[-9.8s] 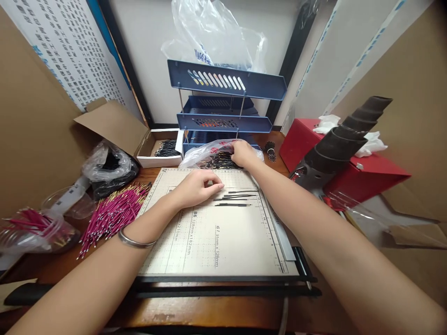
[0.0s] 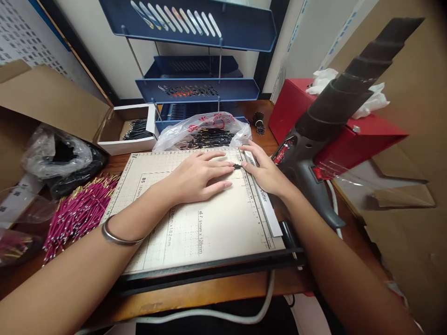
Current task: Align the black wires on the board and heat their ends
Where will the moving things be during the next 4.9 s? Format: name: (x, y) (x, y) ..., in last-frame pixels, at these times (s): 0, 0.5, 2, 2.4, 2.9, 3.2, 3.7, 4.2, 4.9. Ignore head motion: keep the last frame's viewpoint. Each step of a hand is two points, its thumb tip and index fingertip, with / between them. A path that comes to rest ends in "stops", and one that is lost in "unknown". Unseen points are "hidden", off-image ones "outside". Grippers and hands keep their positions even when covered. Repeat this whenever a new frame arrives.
left hand: (230, 184)/(235, 172) (229, 183)/(236, 173) (230, 175)/(233, 167) (204, 153)/(207, 152) (207, 160)/(209, 161) (210, 161)/(208, 164) (211, 161)/(210, 165) (213, 157)/(212, 159) (229, 154)/(227, 160)
right hand: (241, 164)/(237, 151) (246, 168)/(245, 166) (242, 166)/(241, 165) (242, 166)/(238, 166) (242, 166)/(240, 166) (242, 167)/(240, 166) (242, 165)/(242, 164) (240, 163)/(238, 163) (233, 166)/(228, 165)

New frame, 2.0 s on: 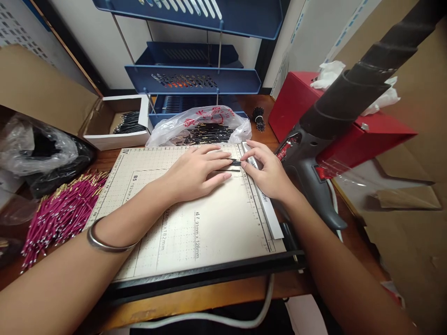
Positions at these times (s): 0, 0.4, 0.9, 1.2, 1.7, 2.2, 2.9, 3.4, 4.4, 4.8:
single black wire: hidden (221, 159) (222, 159) (223, 160) (224, 162) (225, 156) (222, 152) (227, 146) (231, 149) (232, 149)
left hand: (229, 173)/(232, 165) (202, 150)/(205, 148) (204, 156)/(206, 158) (208, 158)/(205, 161) (209, 158)/(207, 162) (211, 154)/(210, 156) (229, 152)/(226, 158) (226, 150)/(230, 148) (234, 151)/(236, 150) (237, 151)/(237, 150)
right hand: (242, 163)/(240, 163) (242, 164)/(238, 164) (242, 164)/(239, 164) (241, 165)/(239, 164) (241, 163)/(241, 161) (240, 161)/(237, 161) (233, 164)/(227, 162) (241, 157)/(238, 154) (242, 148)/(241, 137) (243, 148)/(241, 138)

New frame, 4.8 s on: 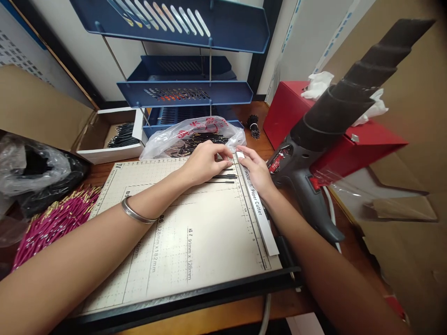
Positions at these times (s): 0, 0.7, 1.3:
left hand: (231, 162)/(232, 160) (228, 163)/(224, 166) (230, 163)/(226, 166)

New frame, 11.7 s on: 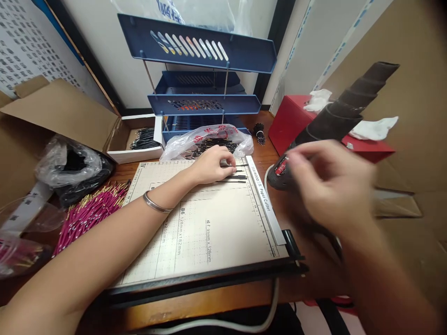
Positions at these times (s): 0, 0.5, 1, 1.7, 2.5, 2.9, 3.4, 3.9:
right hand: (293, 159)/(290, 155) (246, 164)/(249, 152) (244, 163)/(247, 154) (247, 165)/(246, 162) (249, 163)/(247, 156) (248, 163)/(247, 155) (243, 170)/(247, 155) (244, 170)/(246, 168)

